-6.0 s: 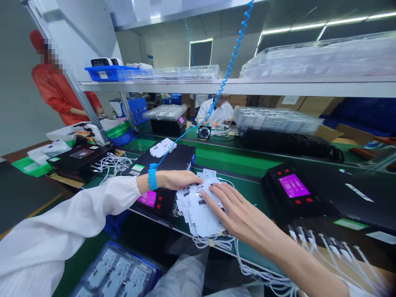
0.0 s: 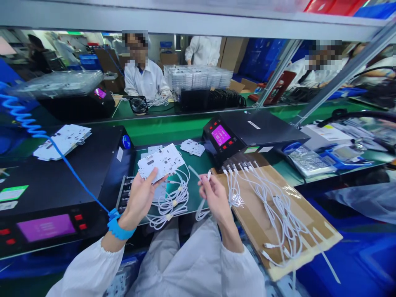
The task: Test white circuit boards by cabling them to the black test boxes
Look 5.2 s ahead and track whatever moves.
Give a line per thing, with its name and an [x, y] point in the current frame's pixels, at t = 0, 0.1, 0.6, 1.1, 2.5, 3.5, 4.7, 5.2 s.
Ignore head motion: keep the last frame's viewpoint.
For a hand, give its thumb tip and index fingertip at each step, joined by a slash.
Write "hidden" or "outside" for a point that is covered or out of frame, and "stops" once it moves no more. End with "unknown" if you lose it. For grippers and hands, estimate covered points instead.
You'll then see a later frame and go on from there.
white circuit board: [161, 163] [163, 163] [178, 169] [179, 170] [181, 168] [190, 164] [202, 188] [203, 189]
white test cable: [202, 198] [198, 199] [193, 202] [194, 202] [195, 203] [199, 205] [205, 218] [203, 220]
left hand: [159, 167]/[156, 157] [162, 167]/[158, 156] [174, 174]/[169, 162] [176, 178]/[169, 163] [180, 173]/[177, 170] [186, 167]/[184, 166] [203, 190]/[202, 190] [205, 193]/[205, 191]
right hand: [200, 176]/[197, 180] [198, 184]/[191, 193] [192, 188]/[185, 192] [192, 189]/[185, 195] [194, 191]/[189, 190] [204, 201]/[202, 197] [218, 183]/[216, 180] [218, 183]/[213, 181]

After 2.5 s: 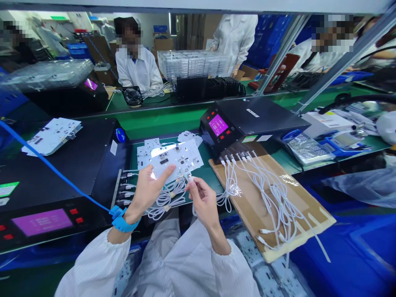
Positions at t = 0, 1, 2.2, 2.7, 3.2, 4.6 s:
white circuit board: [176, 159] [185, 155] [198, 179] [199, 180] [199, 178] [202, 165]
white test cable: [193, 194] [197, 196] [203, 209] [202, 212] [197, 211] [195, 202]
left hand: [176, 165]/[172, 162] [181, 158]/[179, 157] [199, 181]/[198, 181] [201, 183]/[201, 182] [199, 182]/[203, 180] [172, 162]/[171, 152]
right hand: [191, 182]/[186, 181] [200, 192]/[199, 187] [214, 173]/[212, 170] [214, 173]/[210, 171] [211, 172]/[206, 171] [213, 163]/[213, 161]

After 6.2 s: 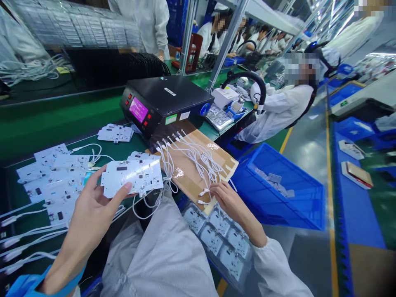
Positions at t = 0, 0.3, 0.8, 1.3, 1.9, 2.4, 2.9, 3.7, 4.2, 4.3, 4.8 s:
white circuit board: [132, 177] [132, 178] [142, 179] [148, 170] [148, 171] [147, 170] [151, 175] [160, 184] [162, 182] [162, 182] [167, 179]
white test cable: [204, 191] [204, 191] [200, 186] [179, 185] [177, 183] [175, 181] [179, 188] hidden hidden hidden hidden
left hand: [134, 178]/[106, 163] [133, 180]/[108, 164] [140, 182]/[120, 169] [150, 174]/[126, 161] [150, 176]/[128, 166] [152, 175]/[129, 163] [149, 178]/[150, 170] [163, 184]/[164, 169] [167, 184]/[169, 172] [168, 184]/[169, 171] [171, 180]/[165, 165]
right hand: [215, 193]/[207, 191] [230, 193]/[221, 193] [205, 187]/[201, 186] [177, 189]/[174, 186] [175, 190]/[171, 186] [173, 189]/[172, 185] [203, 155]/[197, 165] [171, 167]/[168, 166] [172, 165]/[170, 166] [172, 165]/[169, 166] [175, 168]/[173, 163]

